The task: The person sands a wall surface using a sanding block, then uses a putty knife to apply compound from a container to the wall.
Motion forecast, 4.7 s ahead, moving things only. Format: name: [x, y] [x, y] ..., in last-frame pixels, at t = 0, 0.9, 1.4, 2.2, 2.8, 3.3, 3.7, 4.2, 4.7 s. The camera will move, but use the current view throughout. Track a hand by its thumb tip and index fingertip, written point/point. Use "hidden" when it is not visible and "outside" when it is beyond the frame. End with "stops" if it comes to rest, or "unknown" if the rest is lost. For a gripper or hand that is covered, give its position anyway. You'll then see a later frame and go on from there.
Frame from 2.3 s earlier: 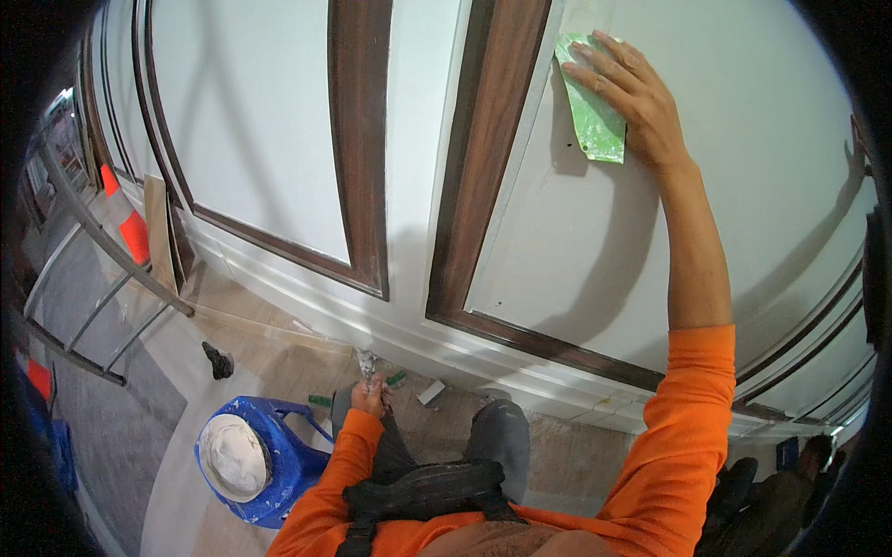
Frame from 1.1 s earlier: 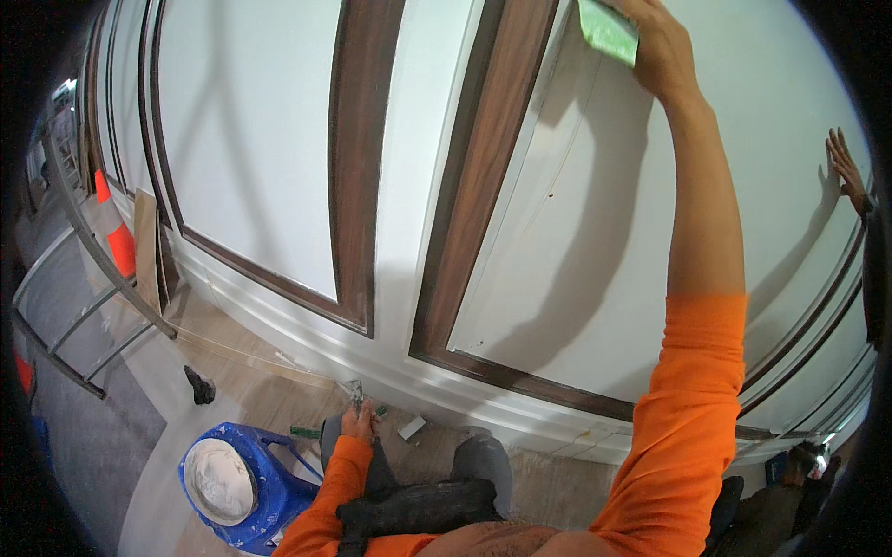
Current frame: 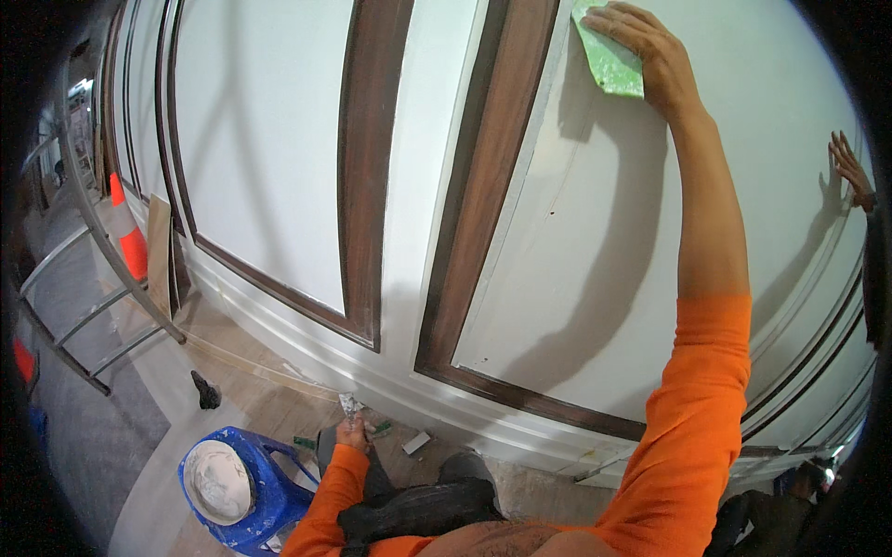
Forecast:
green plastic spreader: [609, 53] [580, 152] [576, 152] [606, 119] [558, 226] [552, 217] [580, 206] hidden hidden
metal putty knife with wooden handle: [351, 414] [364, 414] [359, 416] [363, 414] [365, 414] [361, 415] [364, 416] [363, 430] [372, 438]
left hand: [357, 411]/[365, 422] [373, 419]/[375, 429] [368, 419]/[374, 431] [371, 418]/[374, 430] [372, 417]/[377, 428] [372, 419]/[376, 430] [371, 419]/[377, 431] [374, 432]/[380, 443] [383, 442]/[386, 449]
right hand: [616, 48]/[591, 20] [592, 130]/[568, 112] [588, 130]/[564, 109] [602, 110]/[584, 80] [566, 207]/[544, 189] [569, 197]/[548, 175] [583, 183]/[566, 153] [560, 257]/[553, 237] [575, 303]/[585, 276]

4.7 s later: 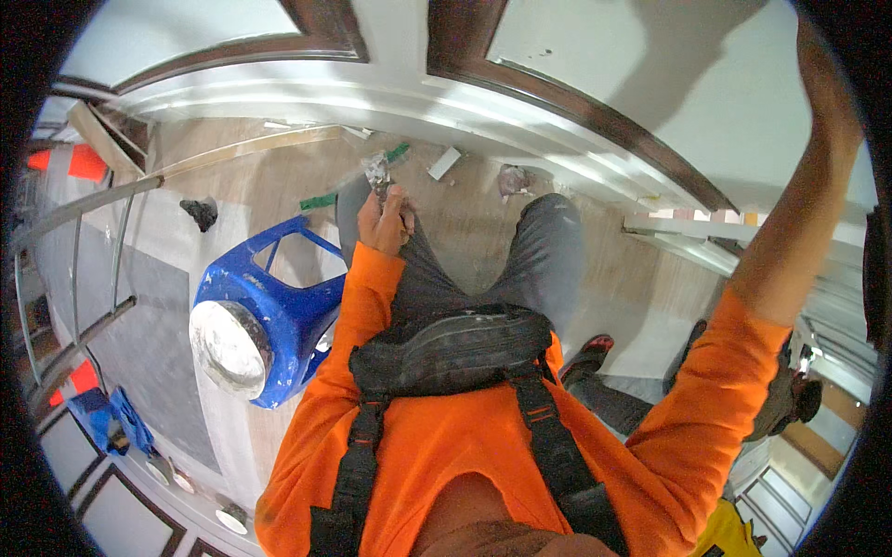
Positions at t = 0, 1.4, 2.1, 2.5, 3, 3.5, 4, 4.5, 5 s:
green plastic spreader: hidden [348, 162] [262, 293] [275, 302] [260, 267] outside hidden hidden hidden
metal putty knife with wooden handle: [381, 187] [216, 392] [197, 364] [200, 358] [202, 374] [223, 388] [236, 274] [365, 200] [371, 196]
round container of white compound: [230, 348] [233, 333] [222, 328] [222, 320] [228, 321] [238, 337] [228, 348] stops
left hand: [397, 188]/[403, 196] [227, 381]/[227, 379] [210, 351]/[196, 364] [213, 347]/[198, 359] [209, 363]/[204, 369] [227, 379]/[236, 380] [245, 272]/[264, 269] [375, 202]/[383, 211] [380, 199]/[386, 209]
right hand: [728, 11]/outside [339, 184]/[334, 163] [265, 294]/[247, 302] [278, 300]/[261, 312] [263, 293]/[257, 279] outside unknown

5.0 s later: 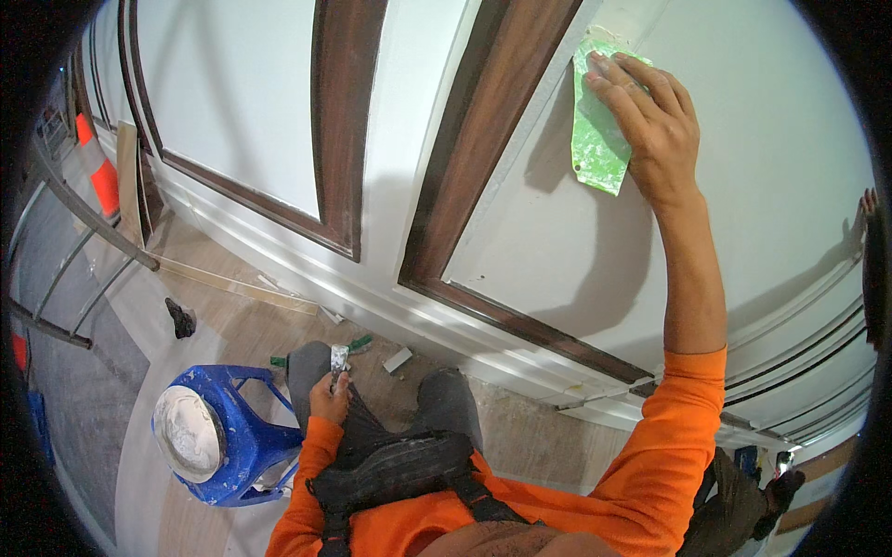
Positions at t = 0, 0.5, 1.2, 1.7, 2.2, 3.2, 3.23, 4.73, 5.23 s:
green plastic spreader: [598, 120] [623, 98] [621, 98] [589, 151] [572, 128] [594, 132] [589, 134] [628, 129] [602, 122]
right hand: [613, 101]/[599, 79] [633, 78]/[614, 45] [629, 79]/[606, 49] [596, 132]/[579, 113] [594, 112]/[578, 86] [609, 119]/[586, 84] [607, 120]/[584, 86] [626, 112]/[610, 77] [617, 104]/[594, 75]

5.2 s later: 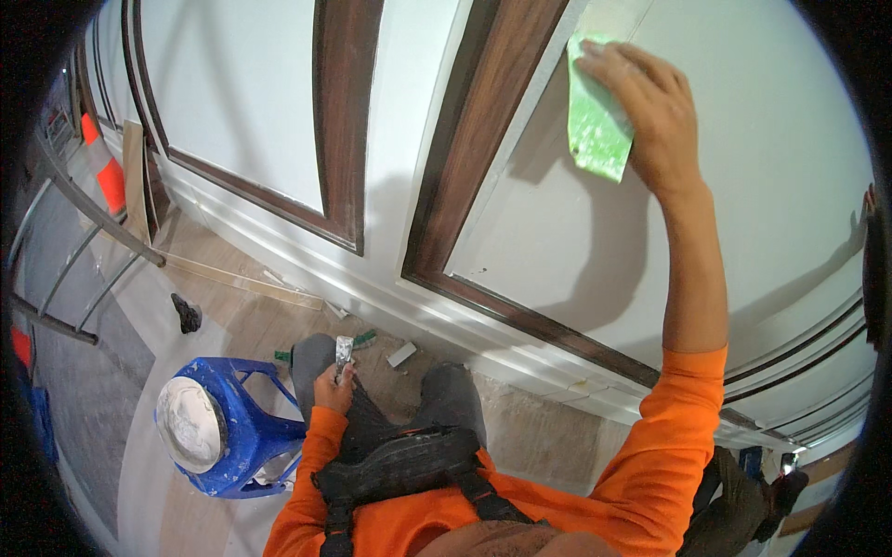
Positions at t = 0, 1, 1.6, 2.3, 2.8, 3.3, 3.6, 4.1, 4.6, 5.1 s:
green plastic spreader: [598, 111] [568, 150] [569, 137] [614, 106] [574, 170] [584, 109] [575, 161] [571, 144] [610, 134] [542, 209]
right hand: [614, 93]/[589, 65] [579, 139]/[560, 117] [588, 123]/[569, 96] [618, 91]/[587, 62] [586, 142]/[553, 120] [603, 90]/[578, 58] [582, 139]/[556, 115] [581, 133]/[557, 105] [611, 116]/[584, 78] [559, 179]/[530, 158]

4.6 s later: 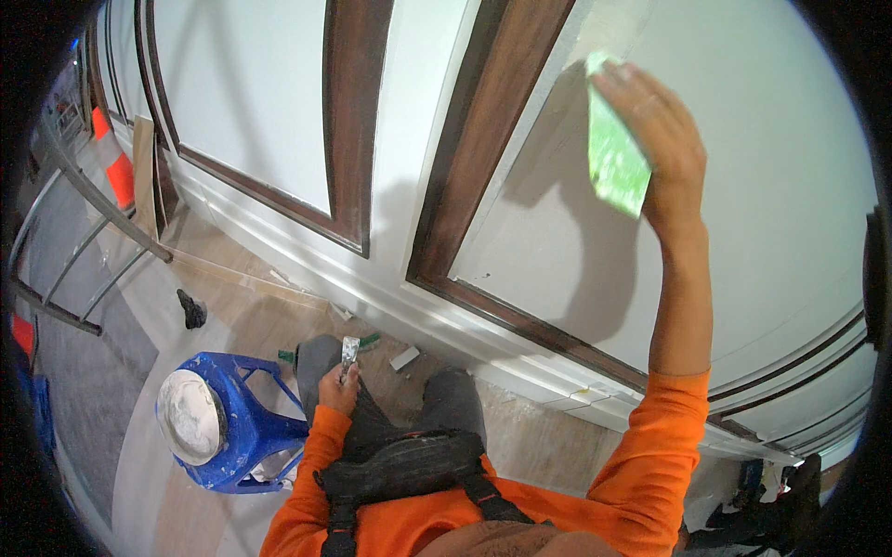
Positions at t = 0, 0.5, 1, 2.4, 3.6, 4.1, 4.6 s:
green plastic spreader: [615, 141] [546, 215] [556, 165] [575, 148] [587, 171] [570, 169] [597, 120]
right hand: [615, 123]/[589, 84] [564, 185]/[536, 164] [568, 160]/[549, 127] [588, 140]/[558, 111] [591, 150]/[564, 129] [579, 160]/[554, 135] [611, 107]/[591, 68]

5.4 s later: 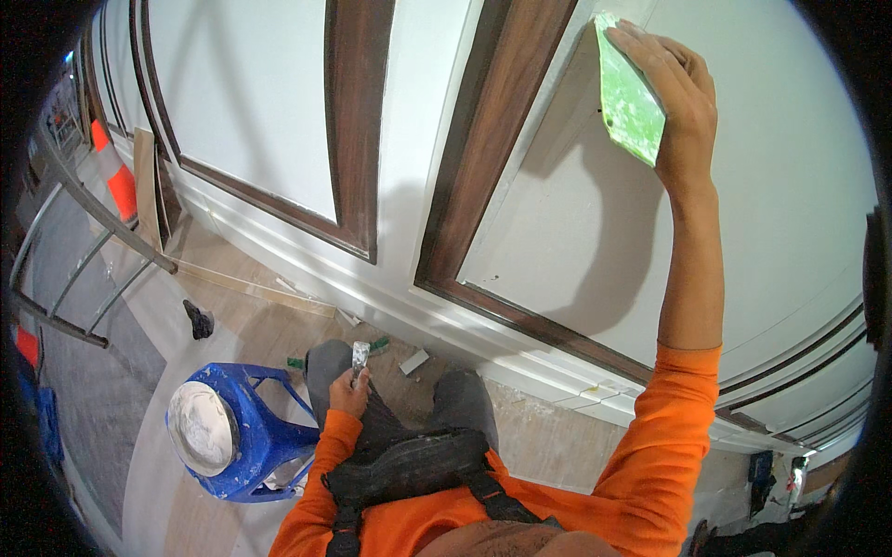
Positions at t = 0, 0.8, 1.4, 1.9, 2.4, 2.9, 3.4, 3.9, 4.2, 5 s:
green plastic spreader: [629, 95] [651, 78] [599, 153] [542, 246] [468, 309] [436, 332] [430, 348] [429, 353] [422, 364] [417, 386]
metal putty knife with wooden handle: [358, 365] [358, 365] [357, 366] [359, 365] [362, 377] [380, 382] [378, 371] [380, 367] [383, 359] [343, 382]
left hand: [365, 370]/[367, 379] [368, 369]/[369, 380] [366, 369]/[366, 381] [367, 369]/[367, 380] [358, 375]/[368, 372] [375, 387]/[385, 383] [373, 379]/[383, 375] [374, 375]/[387, 374] [375, 365]/[388, 364] [338, 383]/[346, 375]
right hand: [619, 86]/[606, 38] [643, 63]/[624, 26] [603, 128]/[582, 107] [544, 227]/[524, 216] [459, 315]/[455, 302] [433, 338]/[435, 326] [419, 355]/[420, 348] [416, 360]/[419, 352] [410, 369]/[415, 360] [420, 378]/[423, 382]

